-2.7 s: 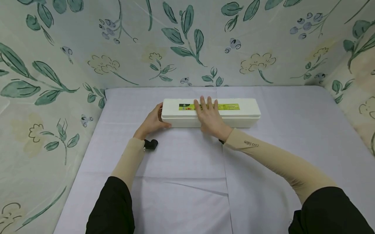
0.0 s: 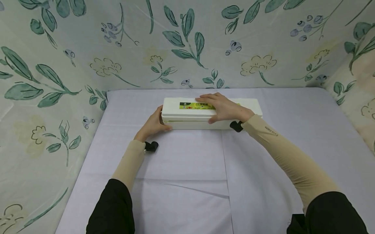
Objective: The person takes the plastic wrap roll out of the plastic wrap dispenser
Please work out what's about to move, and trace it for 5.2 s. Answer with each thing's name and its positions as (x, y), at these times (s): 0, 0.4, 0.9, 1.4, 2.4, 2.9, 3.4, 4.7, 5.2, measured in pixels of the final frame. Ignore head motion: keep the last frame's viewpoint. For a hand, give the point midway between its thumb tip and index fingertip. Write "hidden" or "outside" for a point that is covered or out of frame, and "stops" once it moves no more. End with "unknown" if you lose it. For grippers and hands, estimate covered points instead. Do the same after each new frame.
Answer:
white dispenser lid with yellow-green label: (213, 108) (213, 107) (215, 107) (217, 107) (221, 106) (225, 106) (228, 106) (234, 105) (238, 106)

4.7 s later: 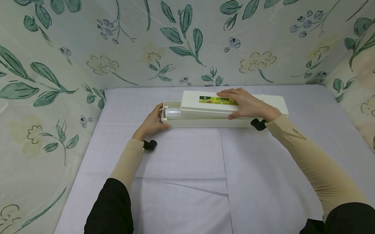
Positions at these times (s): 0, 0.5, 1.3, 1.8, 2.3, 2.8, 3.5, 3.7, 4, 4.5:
white dispenser lid with yellow-green label: (233, 103) (237, 104) (244, 104) (249, 105) (253, 104) (256, 105) (261, 105) (263, 105) (264, 105) (267, 105)
right hand: (226, 106) (229, 106) (236, 106) (241, 106) (245, 106) unknown

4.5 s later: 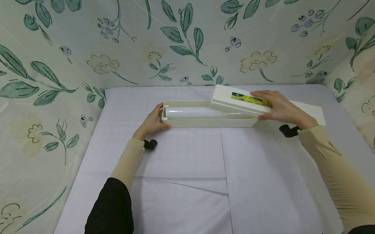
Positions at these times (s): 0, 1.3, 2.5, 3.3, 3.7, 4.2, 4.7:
white dispenser lid with yellow-green label: (267, 105) (273, 107) (280, 109) (284, 110) (286, 111) (289, 111) (291, 112)
right hand: (258, 106) (265, 107) (270, 108) (274, 109) (276, 110) (279, 110) (281, 111)

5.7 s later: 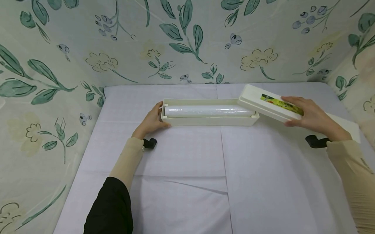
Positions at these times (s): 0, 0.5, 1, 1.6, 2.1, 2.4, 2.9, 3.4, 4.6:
white dispenser lid with yellow-green label: (297, 112) (301, 113) (304, 115) (308, 116) (312, 117) (314, 118) (318, 120) (321, 122) (325, 133)
right hand: (287, 110) (290, 110) (293, 111) (297, 112) (300, 113) (302, 114) (306, 115) (309, 117) (314, 127)

